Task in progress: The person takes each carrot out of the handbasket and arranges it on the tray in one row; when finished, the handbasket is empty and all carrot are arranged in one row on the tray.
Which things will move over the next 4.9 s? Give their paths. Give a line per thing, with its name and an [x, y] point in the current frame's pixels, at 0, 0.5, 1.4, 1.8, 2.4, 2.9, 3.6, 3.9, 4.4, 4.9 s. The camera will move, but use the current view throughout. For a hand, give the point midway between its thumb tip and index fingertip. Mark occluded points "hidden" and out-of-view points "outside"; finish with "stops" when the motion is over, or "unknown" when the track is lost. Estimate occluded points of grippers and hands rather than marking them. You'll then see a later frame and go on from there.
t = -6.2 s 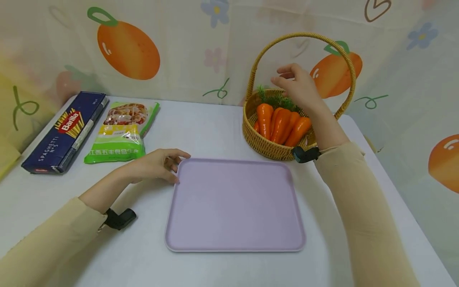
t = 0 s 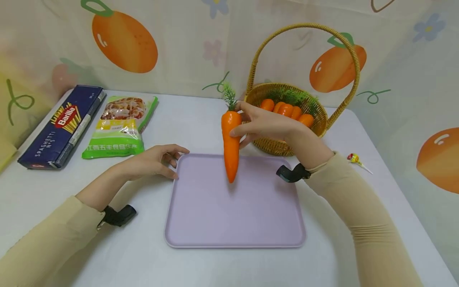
orange toy carrot with green leaves: [231, 144] [216, 167] [193, 193] [189, 198] [187, 201] [189, 197] stops
right hand: [226, 124] [210, 146] [190, 171] [185, 175] [184, 179] [189, 175] [190, 172] [191, 171] [199, 164] [216, 138]

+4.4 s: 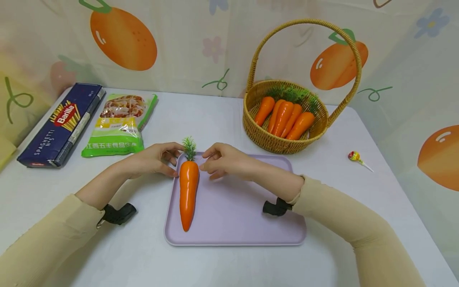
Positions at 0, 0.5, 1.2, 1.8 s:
right hand: [199, 163] [216, 136] [253, 83] [268, 70]

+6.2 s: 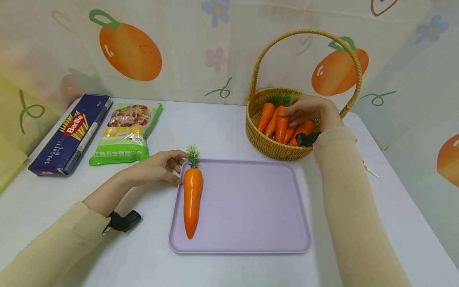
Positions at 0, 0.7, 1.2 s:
right hand: [277, 113] [281, 110] [283, 101]

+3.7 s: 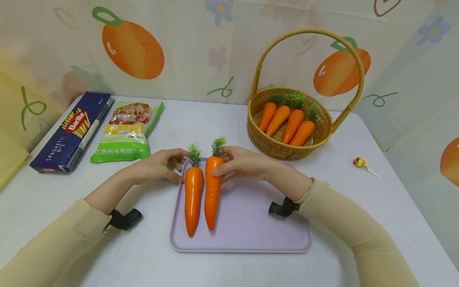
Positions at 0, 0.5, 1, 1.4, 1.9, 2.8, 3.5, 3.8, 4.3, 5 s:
orange toy carrot with green leaves: [212, 191] [209, 200] [210, 200] [208, 202] [208, 203] [208, 205] [218, 206] stops
right hand: [209, 165] [206, 174] [206, 175] [207, 177] [207, 177] [213, 172] [222, 154] [229, 140] [244, 111] [259, 85]

